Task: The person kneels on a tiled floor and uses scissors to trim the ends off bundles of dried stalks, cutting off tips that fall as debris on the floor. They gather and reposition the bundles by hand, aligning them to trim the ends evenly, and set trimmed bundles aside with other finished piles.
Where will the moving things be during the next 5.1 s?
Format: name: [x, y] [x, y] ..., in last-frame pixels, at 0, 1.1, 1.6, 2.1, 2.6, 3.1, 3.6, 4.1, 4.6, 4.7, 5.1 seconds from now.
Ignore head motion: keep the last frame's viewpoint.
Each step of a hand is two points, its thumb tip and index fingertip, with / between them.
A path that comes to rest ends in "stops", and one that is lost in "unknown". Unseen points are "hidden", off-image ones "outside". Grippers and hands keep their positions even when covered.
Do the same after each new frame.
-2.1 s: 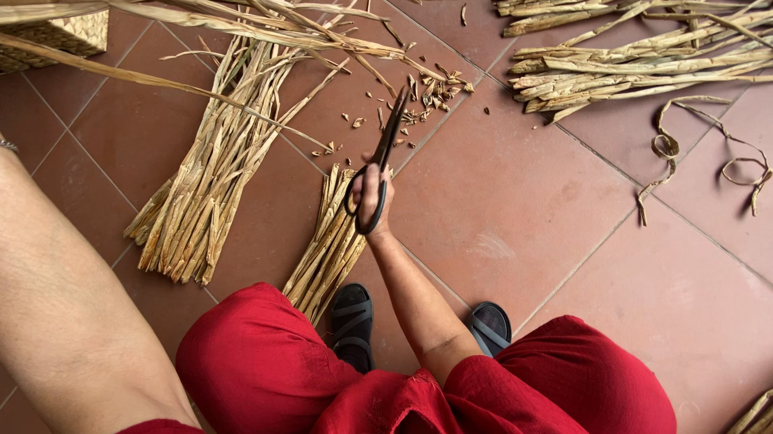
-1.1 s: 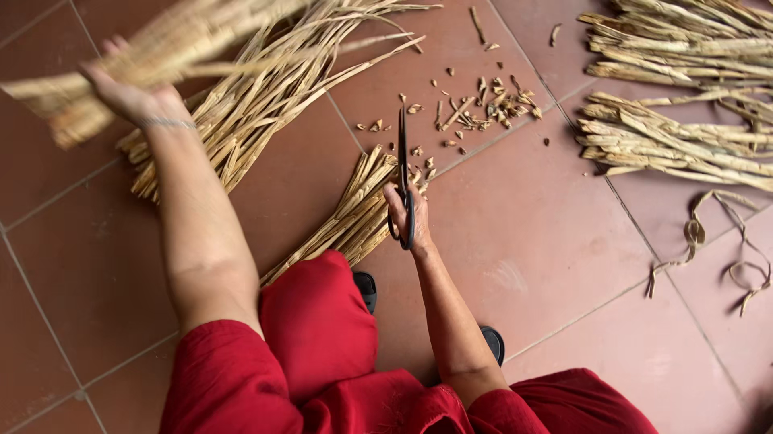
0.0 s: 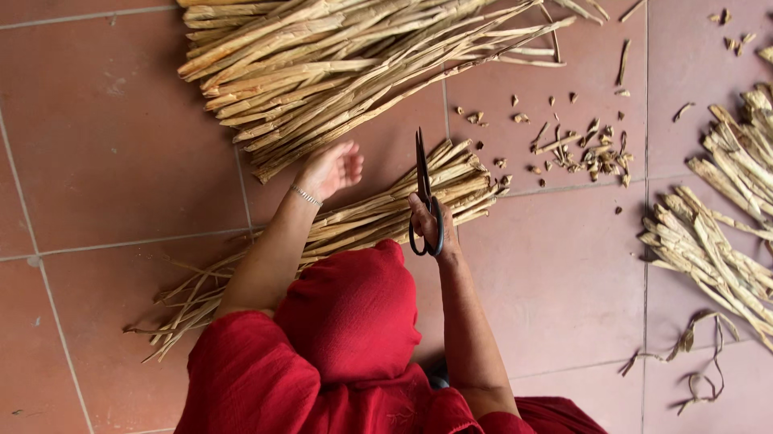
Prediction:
black scissors: [425, 197] [508, 235] [480, 227] [462, 220] [466, 217] [500, 231] [465, 218] [468, 217] [500, 228] [498, 231] [472, 218]
bundle of dried stalks: [368, 219] [402, 220] [407, 219] [409, 228] [408, 225] [409, 212] stops
left hand: [353, 138]/[355, 148] [413, 204]/[402, 188] [426, 188]/[426, 186] [425, 204]/[428, 199] [420, 198]/[423, 198] [421, 199]/[415, 188] [420, 190]/[422, 185] [419, 196]/[422, 198] [422, 200]/[413, 189] [426, 203]/[419, 191] [424, 195]/[421, 191]
right hand: [412, 195]/[415, 215] [510, 237]/[489, 228] [486, 234]/[470, 217] [461, 226]/[467, 211] [466, 224]/[456, 218] [505, 237]/[481, 224] [471, 226]/[461, 212] [471, 227]/[458, 213] [506, 235]/[477, 223] [505, 236]/[476, 225] [481, 227]/[458, 217]

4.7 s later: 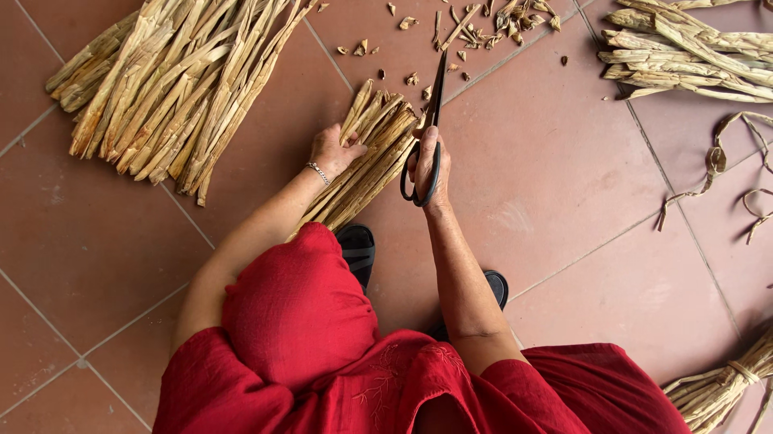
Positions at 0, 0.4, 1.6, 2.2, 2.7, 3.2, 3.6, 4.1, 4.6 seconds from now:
black scissors: [431, 129] [403, 132] [389, 136] [387, 135] [384, 137] [462, 113] [414, 137] [393, 137] [392, 136]
bundle of dried stalks: [359, 163] [349, 166] [346, 167] [344, 167] [342, 168] [346, 168] [348, 163] [342, 165] [340, 164]
left hand: [364, 142]/[353, 135] [350, 134]/[348, 132] [349, 138]/[349, 138] [343, 134]/[342, 138] [342, 137]/[341, 143] [337, 149]/[337, 146] [352, 134]/[343, 129] [347, 128]/[346, 130] [340, 128]/[344, 133]
right hand: [434, 129]/[413, 137] [409, 135]/[397, 139] [393, 136]/[380, 143] [396, 138]/[375, 136] [393, 140]/[377, 147] [472, 111]/[439, 122] [423, 131]/[400, 147] [393, 142]/[390, 144] [398, 137]/[388, 145]

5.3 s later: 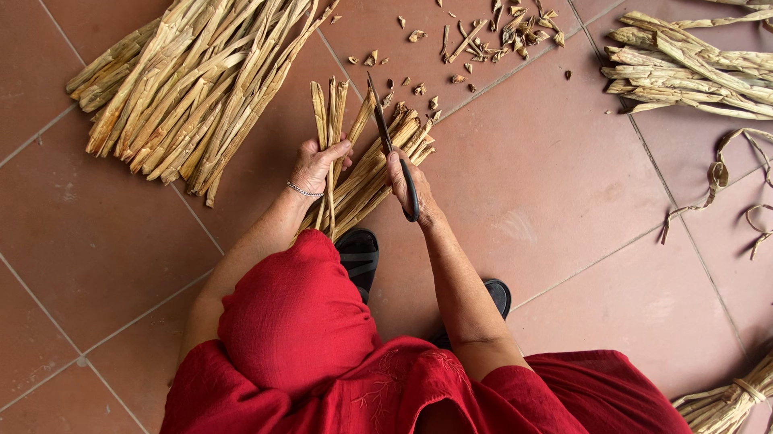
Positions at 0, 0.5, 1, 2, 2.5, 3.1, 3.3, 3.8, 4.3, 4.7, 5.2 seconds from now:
black scissors: [389, 148] [391, 150] [380, 148] [439, 140] [425, 144] [401, 153] [400, 154] [404, 152] [427, 145] [405, 150] [402, 154]
left hand: [346, 144]/[346, 140] [347, 145]/[346, 140] [338, 133]/[341, 130] [363, 156]/[349, 142] [363, 152]/[358, 148] [354, 150]/[352, 145] [350, 149]/[349, 144] [348, 148]/[346, 145] [368, 156]/[362, 151] [352, 148]/[350, 145] [349, 146]/[348, 144]
right hand: [393, 152]/[390, 149] [391, 152]/[387, 157] [384, 153]/[382, 145] [443, 139]/[418, 146] [429, 146]/[412, 153] [397, 158]/[406, 151] [396, 159]/[404, 154] [404, 155]/[399, 161] [433, 143]/[414, 150] [408, 150]/[407, 155] [401, 156]/[408, 151]

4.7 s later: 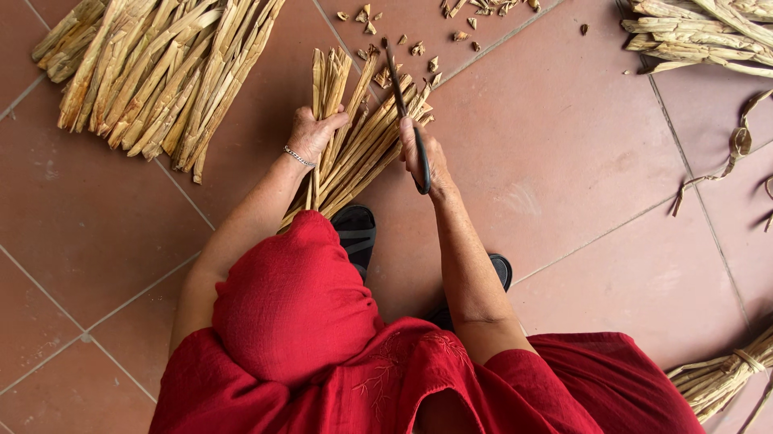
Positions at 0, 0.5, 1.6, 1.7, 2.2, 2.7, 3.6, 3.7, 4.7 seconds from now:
black scissors: [403, 118] [400, 122] [428, 112] [425, 112] [397, 119] [397, 120] [399, 120] [397, 119] [407, 101]
bundle of dried stalks: [332, 140] [329, 140] [347, 143] [343, 143] [328, 141] [331, 140] [310, 126] [308, 121] [333, 143]
left hand: [346, 117]/[344, 113] [344, 114]/[343, 112] [359, 134]/[352, 128] [356, 132]/[350, 126] [345, 127]/[346, 115] [351, 125]/[350, 119] [330, 117]/[324, 119] [333, 113]/[330, 114] [356, 145]/[358, 134]
right hand: [407, 118]/[406, 123] [399, 125]/[407, 119] [433, 110]/[414, 122] [429, 110]/[411, 123] [398, 121]/[402, 121] [396, 123]/[396, 134] [392, 113]/[392, 135] [382, 118]/[391, 132] [374, 121]/[392, 94]

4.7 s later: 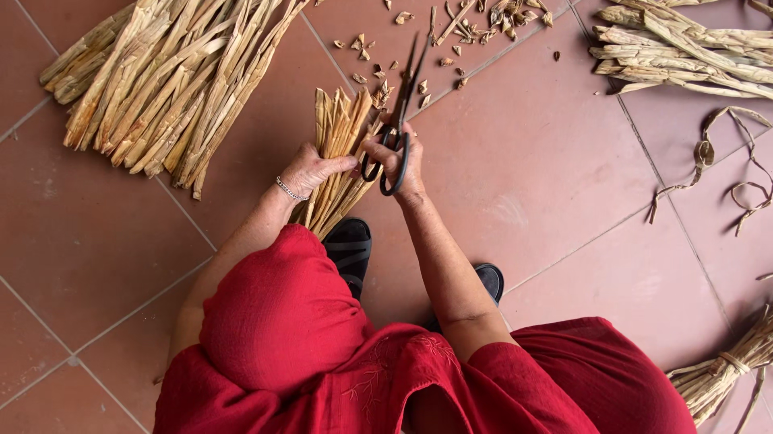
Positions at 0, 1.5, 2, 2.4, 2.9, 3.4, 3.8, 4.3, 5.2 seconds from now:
black scissors: [397, 123] [428, 118] [401, 126] [399, 114] [395, 112] [393, 113] [387, 115] [379, 129] [369, 132]
bundle of dried stalks: [331, 162] [339, 159] [319, 152] [325, 158] [324, 160] [322, 162] [318, 156] [299, 142] [295, 135]
left hand: [352, 162]/[354, 154] [348, 161]/[338, 147] [338, 146]/[337, 139] [342, 155]/[345, 149] [343, 163]/[343, 156] [339, 158]/[344, 154] [338, 156]/[338, 151] [320, 128]/[319, 121] [314, 119]/[315, 118]
right hand: [368, 141]/[384, 118] [432, 120]/[409, 131] [380, 130]/[385, 133] [368, 130]/[386, 107] [360, 127]/[379, 106] [361, 124]/[378, 108] [364, 128]/[377, 109] [370, 130]/[375, 127] [369, 130]/[364, 139]

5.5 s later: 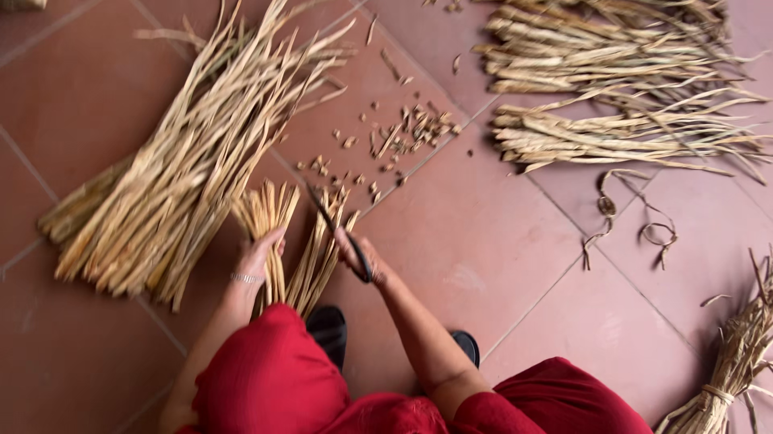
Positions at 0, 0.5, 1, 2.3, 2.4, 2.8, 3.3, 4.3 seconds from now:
bundle of dried stalks: [268, 241] [274, 244] [278, 245] [288, 249] stops
left hand: [284, 226]/[283, 225] [291, 230]/[289, 227] [296, 230]/[296, 232] [307, 243]/[303, 235] [307, 244]/[304, 236] [309, 248]/[304, 241] [302, 248]/[295, 234] [305, 245]/[303, 240]
right hand: [338, 231]/[335, 242] [336, 236]/[336, 239] [334, 236]/[333, 244] [345, 231]/[348, 247] [344, 230]/[346, 244] [349, 226]/[345, 237] [351, 230]/[351, 247] [344, 230]/[344, 241]

